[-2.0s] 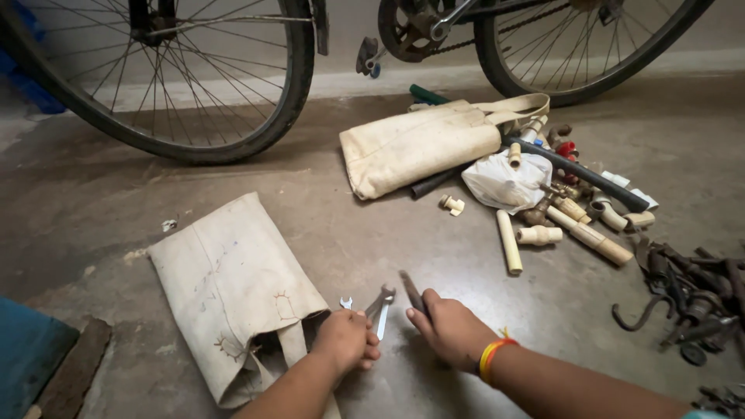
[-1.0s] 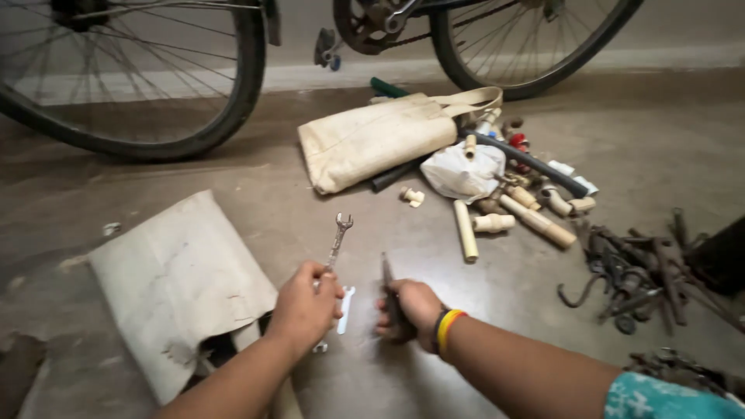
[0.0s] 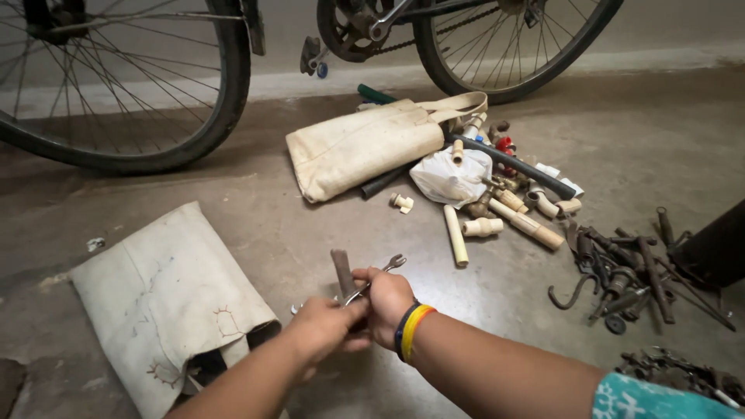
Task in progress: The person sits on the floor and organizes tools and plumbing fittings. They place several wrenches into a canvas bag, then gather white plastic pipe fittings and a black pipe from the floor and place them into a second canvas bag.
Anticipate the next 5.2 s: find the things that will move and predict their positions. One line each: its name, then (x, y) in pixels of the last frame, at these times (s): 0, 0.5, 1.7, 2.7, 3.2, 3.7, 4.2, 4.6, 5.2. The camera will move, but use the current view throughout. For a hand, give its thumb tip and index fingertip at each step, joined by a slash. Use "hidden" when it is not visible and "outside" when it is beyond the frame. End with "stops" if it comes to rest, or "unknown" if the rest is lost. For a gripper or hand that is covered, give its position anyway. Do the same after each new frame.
rusty metal chisel: (347, 285) (329, 308) (322, 278) (316, 285) (321, 296) (328, 288) (346, 282) (331, 230) (351, 244)
dull steel wrench: (372, 282) (355, 272) (338, 277) (338, 263) (338, 255) (347, 300) (355, 274) (343, 228) (347, 247)
left hand: (364, 300)/(366, 312) (322, 291)/(328, 298) (328, 269)/(336, 281) (299, 263)/(309, 268) (319, 277)/(307, 261) (344, 306)/(313, 275) (345, 250)/(326, 257) (335, 215)/(344, 242) (313, 205)/(355, 247)
right hand: (368, 274)/(351, 277) (364, 278)/(367, 288) (350, 290)/(344, 298) (346, 316)/(331, 299) (349, 272)/(341, 253) (360, 313)/(341, 292) (361, 292)/(358, 283) (345, 236)/(341, 248) (364, 260)/(363, 253)

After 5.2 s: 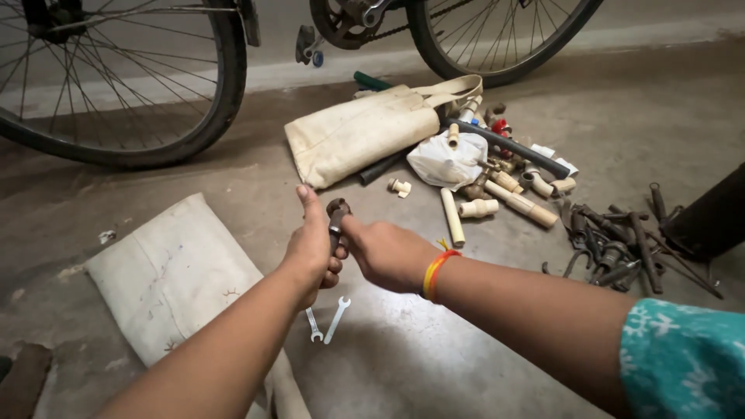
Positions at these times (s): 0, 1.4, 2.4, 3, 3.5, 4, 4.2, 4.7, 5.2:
stained canvas bag with stitched marks: (175, 282) (175, 282) (175, 282) (175, 282) (175, 282) (141, 300) (153, 302) (154, 286) (162, 272)
rusty metal chisel: (339, 227) (332, 222) (316, 222) (328, 255) (298, 326) (338, 328) (341, 328) (344, 322) (344, 322)
dull steel wrench: (334, 230) (361, 225) (350, 233) (341, 275) (333, 317) (342, 309) (346, 306) (353, 299) (252, 299)
left hand: (299, 189)/(344, 231) (339, 214)/(324, 217) (320, 195)/(315, 197) (303, 242)/(293, 230) (253, 393)/(241, 389) (243, 247)/(247, 270) (218, 253)/(208, 245) (245, 332)/(208, 297) (206, 284)/(204, 270)
right hand: (351, 243)/(351, 236) (355, 238)/(360, 244) (352, 238)/(362, 244) (324, 281)/(333, 274) (327, 339)/(326, 321) (365, 336)/(369, 326) (376, 325)/(374, 320) (357, 310)/(359, 292) (253, 299)/(240, 293)

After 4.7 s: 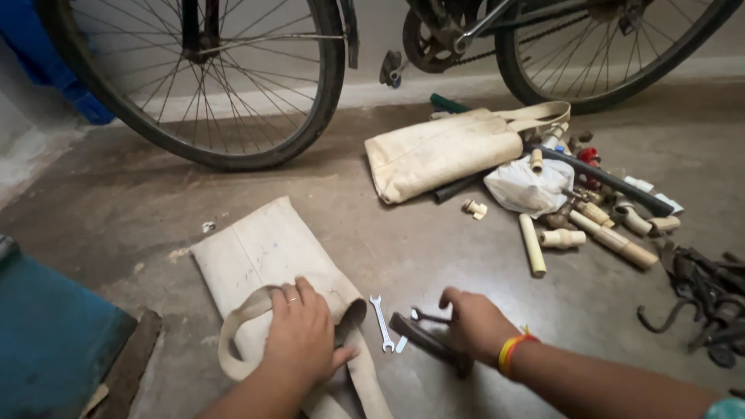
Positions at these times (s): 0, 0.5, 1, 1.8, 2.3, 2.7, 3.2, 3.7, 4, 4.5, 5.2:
stained canvas bag with stitched marks: (274, 279) (283, 269) (289, 271) (289, 270) (282, 266) stops
rusty metal chisel: (428, 343) (428, 343) (429, 338) (386, 363) (331, 304) (331, 341) hidden hidden hidden hidden hidden
dull steel wrench: (434, 318) (338, 303) hidden hidden hidden hidden hidden hidden hidden hidden hidden
shiny double-ended wrench: (382, 322) (382, 322) (382, 322) (382, 322) (382, 322) (382, 322) (382, 322) (382, 322) (382, 322) (383, 309) (428, 305)
small flat single-ended wrench: (405, 335) (405, 335) (405, 335) (405, 335) (405, 335) (405, 335) (415, 336) (424, 337) (432, 328) (439, 309) (467, 293)
left hand: (333, 333)/(303, 295) (305, 283)/(303, 271) (313, 299)/(320, 277) (327, 294)/(329, 275) (322, 276)/(325, 256) (327, 303)/(330, 262) (342, 377)/(341, 368) (330, 356)/(326, 342) (395, 346)/(406, 333) (390, 337)/(366, 335) (404, 325)/(398, 330)
right hand: (438, 329)/(440, 311) (340, 304)/(328, 296) (450, 357)/(450, 337) (408, 377)/(409, 381) (325, 327)/(332, 293) (360, 417)/(319, 375) (410, 333)/(391, 307) (442, 344)/(430, 338) (450, 344)/(448, 342) (441, 335)/(432, 318) (451, 305)/(450, 305)

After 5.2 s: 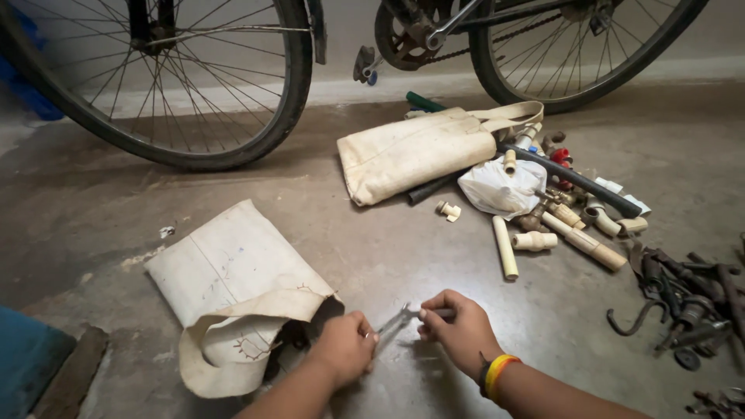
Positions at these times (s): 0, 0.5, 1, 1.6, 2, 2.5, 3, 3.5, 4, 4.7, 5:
shiny double-ended wrench: (392, 325) (390, 297) (388, 287) (404, 265) (406, 271) (411, 283) (405, 277) (398, 257) (387, 283) (370, 328) (381, 329)
small flat single-ended wrench: (433, 312) (400, 278) (408, 266) (424, 256) (424, 259) (427, 265) (421, 271) (411, 274) (387, 295) (392, 298) (401, 285)
left hand: (375, 337)/(368, 342) (396, 301)/(392, 305) (394, 292)/(389, 295) (392, 276)/(397, 286) (393, 280)/(400, 289) (404, 289)/(407, 294) (399, 275)/(398, 281) (386, 252)/(381, 252) (379, 253)/(378, 255) (390, 305)/(392, 307) (393, 304)/(393, 299)
right hand: (423, 314)/(423, 313) (412, 287)/(417, 282) (409, 286)/(414, 278) (418, 262)/(427, 259) (419, 271)/(427, 267) (428, 272)/(434, 267) (425, 282)/(423, 268) (414, 285)/(417, 245) (394, 295)/(387, 275) (405, 305)/(395, 302) (419, 292)/(409, 287)

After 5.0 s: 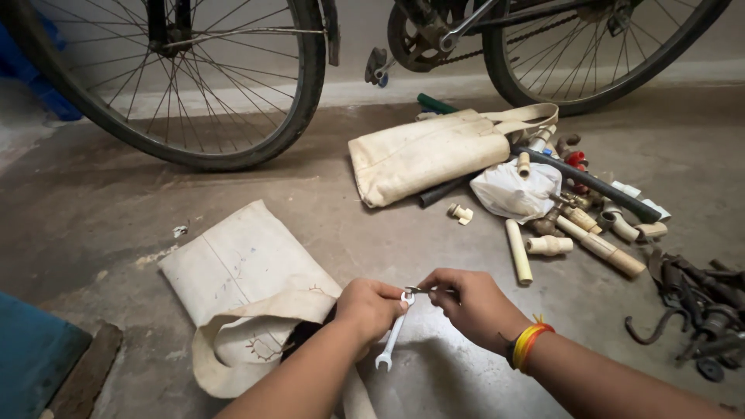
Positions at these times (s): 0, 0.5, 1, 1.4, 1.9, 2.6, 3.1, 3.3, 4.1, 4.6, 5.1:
shiny double-ended wrench: (395, 332) (406, 273) (397, 270) (411, 263) (397, 275) (401, 285) (369, 294) (372, 314) hidden hidden hidden
small flat single-ended wrench: (421, 290) (420, 262) (425, 256) (430, 275) (414, 282) (409, 282) (401, 336) (419, 329) (405, 325) (456, 304) (461, 319)
left hand: (405, 306)/(405, 301) (402, 279)/(399, 271) (382, 251)/(383, 251) (399, 257)/(401, 257) (402, 279)/(388, 266) (393, 273)/(394, 282) (356, 273)/(356, 275) (373, 322)/(366, 318) (298, 337)/(310, 304) (332, 367)/(335, 349) (281, 340)/(287, 281)
right hand: (432, 295)/(422, 289) (433, 268)/(425, 259) (432, 266)/(426, 261) (436, 267)/(430, 266) (420, 279)/(425, 290) (410, 284)/(405, 303) (405, 326)/(405, 330) (422, 318)/(425, 326) (414, 333)/(402, 330) (469, 317)/(461, 298) (346, 358)/(364, 333)

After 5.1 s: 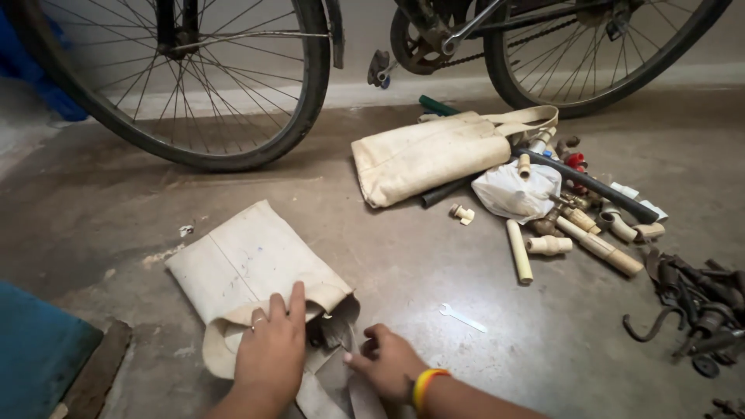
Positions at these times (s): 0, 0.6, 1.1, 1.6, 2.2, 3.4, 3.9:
stained canvas bag with stitched marks: (258, 282) (271, 276) (292, 209) (284, 221) (263, 182) (278, 110) (271, 101)
left hand: (289, 339)/(294, 282) (271, 294)/(302, 243) (264, 170)/(232, 100) (248, 239)/(212, 224) (172, 170)/(164, 173) (309, 134)/(282, 93) (307, 148)/(304, 147)
right hand: (351, 357)/(368, 333) (363, 291)/(357, 293) (348, 180)/(334, 196) (327, 159)/(325, 161) (335, 119)/(329, 131) (318, 63)/(315, 74) (361, 106)/(358, 105)

